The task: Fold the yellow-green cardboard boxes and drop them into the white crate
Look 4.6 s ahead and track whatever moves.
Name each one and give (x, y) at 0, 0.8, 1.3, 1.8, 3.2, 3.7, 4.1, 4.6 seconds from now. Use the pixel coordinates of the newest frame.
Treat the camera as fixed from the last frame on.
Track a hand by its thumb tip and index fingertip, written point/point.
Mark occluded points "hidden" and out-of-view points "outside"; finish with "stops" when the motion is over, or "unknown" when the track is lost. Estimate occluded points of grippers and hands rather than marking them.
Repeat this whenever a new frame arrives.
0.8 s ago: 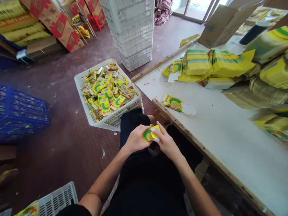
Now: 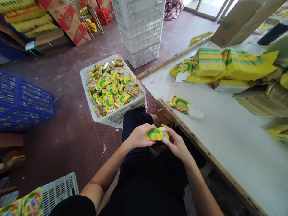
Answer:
yellow-green cardboard box: (157, 134) (122, 83) stops
yellow-green cardboard box: (183, 106) (181, 104) (187, 106) (143, 129) (162, 142) (157, 138) (156, 135) (157, 140)
left hand: (156, 143)/(158, 130) (140, 125)/(135, 114) (160, 142)/(158, 125) (141, 119)/(146, 123) (161, 151)/(163, 132) (157, 149)/(158, 130) (154, 143)/(154, 131) (156, 148)/(157, 134)
right hand: (161, 139)/(158, 131) (186, 113)/(186, 106) (183, 116)/(195, 110) (145, 145)/(149, 131) (162, 138)/(160, 127) (156, 142)/(155, 129) (162, 138)/(158, 128) (162, 144)/(158, 141)

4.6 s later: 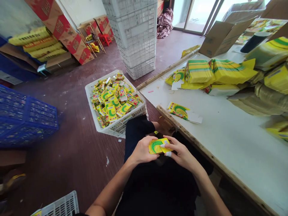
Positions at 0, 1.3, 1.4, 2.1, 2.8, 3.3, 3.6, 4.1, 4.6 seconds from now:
yellow-green cardboard box: (159, 146) (159, 147) (159, 147) (160, 138) (163, 140) (162, 139) (162, 138) (126, 120) (103, 116)
left hand: (158, 155)/(159, 140) (160, 157)/(161, 142) (161, 158)/(161, 141) (159, 138)/(153, 132) (160, 139)/(155, 133) (160, 137)/(154, 131) (160, 136)/(155, 131) (121, 123)/(118, 122) (109, 120)/(100, 117)
right hand: (164, 150)/(160, 147) (166, 151)/(161, 148) (166, 150)/(162, 146) (167, 145)/(164, 141) (168, 145)/(168, 135) (169, 146)/(165, 141) (167, 146)/(166, 141) (174, 130)/(175, 123) (185, 119)/(184, 115)

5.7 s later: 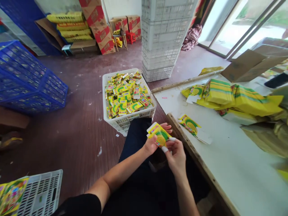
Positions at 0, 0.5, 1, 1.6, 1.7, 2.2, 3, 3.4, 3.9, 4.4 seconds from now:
yellow-green cardboard box: (160, 135) (153, 133) (166, 138) (165, 145) (161, 151) (167, 154) (166, 148) (162, 147) (162, 150) (161, 145)
left hand: (156, 135)/(168, 127) (148, 123)/(155, 127) (163, 131)/(165, 132) (160, 139)/(162, 127) (163, 161)/(167, 133) (161, 165)/(168, 147) (161, 157)/(164, 145) (161, 156)/(164, 144) (159, 159)/(163, 146) (157, 153)/(160, 140)
right hand: (166, 145)/(171, 140) (152, 150)/(156, 141) (165, 148)/(168, 145) (173, 150)/(169, 151) (171, 152)/(164, 153) (166, 150)/(164, 140) (170, 152)/(171, 141) (168, 153)/(162, 152) (167, 157)/(161, 153) (163, 150)/(160, 142)

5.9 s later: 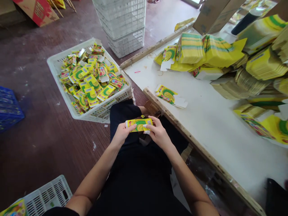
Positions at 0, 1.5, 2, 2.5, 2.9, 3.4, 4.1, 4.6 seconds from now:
yellow-green cardboard box: (139, 125) (75, 103) stops
yellow-green cardboard box: (169, 96) (169, 96) (169, 96) (169, 96) (166, 95) (172, 93) (137, 118) (144, 123)
left hand: (139, 125)/(138, 124) (80, 111)/(82, 106) (113, 117)/(113, 116) (124, 119)/(124, 117) (131, 120)/(132, 118) (138, 123)/(136, 119) (126, 111)/(136, 113) (138, 124)/(135, 110)

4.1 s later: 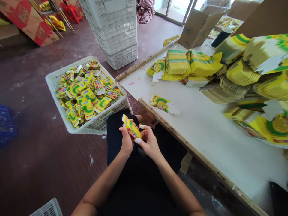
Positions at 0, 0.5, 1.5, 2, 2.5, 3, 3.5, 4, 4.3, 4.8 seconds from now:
yellow-green cardboard box: (132, 128) (140, 133) (142, 136) (139, 137) (139, 139) (139, 136) (91, 96) stops
yellow-green cardboard box: (163, 104) (163, 104) (163, 104) (163, 104) (163, 104) (163, 104) (163, 104) (161, 103) (132, 121) (134, 127)
left hand: (121, 122)/(132, 123) (133, 134)/(130, 120) (143, 147)/(144, 134) (139, 144)/(140, 132) (138, 146)/(141, 134) (141, 143)/(141, 131) (106, 106)/(88, 95) (128, 127)/(125, 120) (132, 130)/(137, 118) (131, 128)/(133, 124)
right hand: (135, 139)/(139, 129) (150, 133)/(142, 134) (139, 140)/(136, 128) (142, 141)/(137, 136) (143, 145)/(137, 141) (141, 138)/(140, 124) (165, 117)/(165, 110) (167, 111)/(168, 103) (142, 129)/(148, 117) (137, 136)/(140, 132)

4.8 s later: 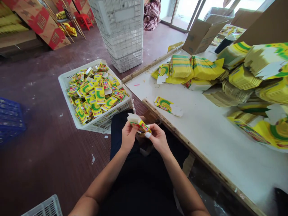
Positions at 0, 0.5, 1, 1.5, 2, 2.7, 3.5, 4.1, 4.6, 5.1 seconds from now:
yellow-green cardboard box: (139, 124) (143, 130) (147, 137) (144, 132) (144, 131) (145, 130) (144, 129) (81, 106) (88, 104) (94, 105)
yellow-green cardboard box: (166, 106) (166, 106) (166, 106) (166, 106) (166, 106) (166, 106) (166, 106) (164, 104) (165, 105) (124, 126)
left hand: (136, 125)/(138, 122) (144, 142)/(143, 122) (145, 146)/(147, 134) (143, 140)/(141, 129) (142, 137)/(143, 126) (143, 136)/(141, 123) (141, 130)/(136, 123) (89, 100)/(80, 105) (98, 108)/(90, 107) (110, 120)/(125, 120)
right hand: (141, 133)/(144, 130) (147, 134)/(142, 132) (145, 134)/(140, 124) (149, 134)/(144, 126) (148, 135)/(143, 130) (148, 136)/(147, 129) (146, 135)/(150, 122) (168, 111)/(168, 105) (166, 115)/(174, 109) (124, 147)/(128, 131)

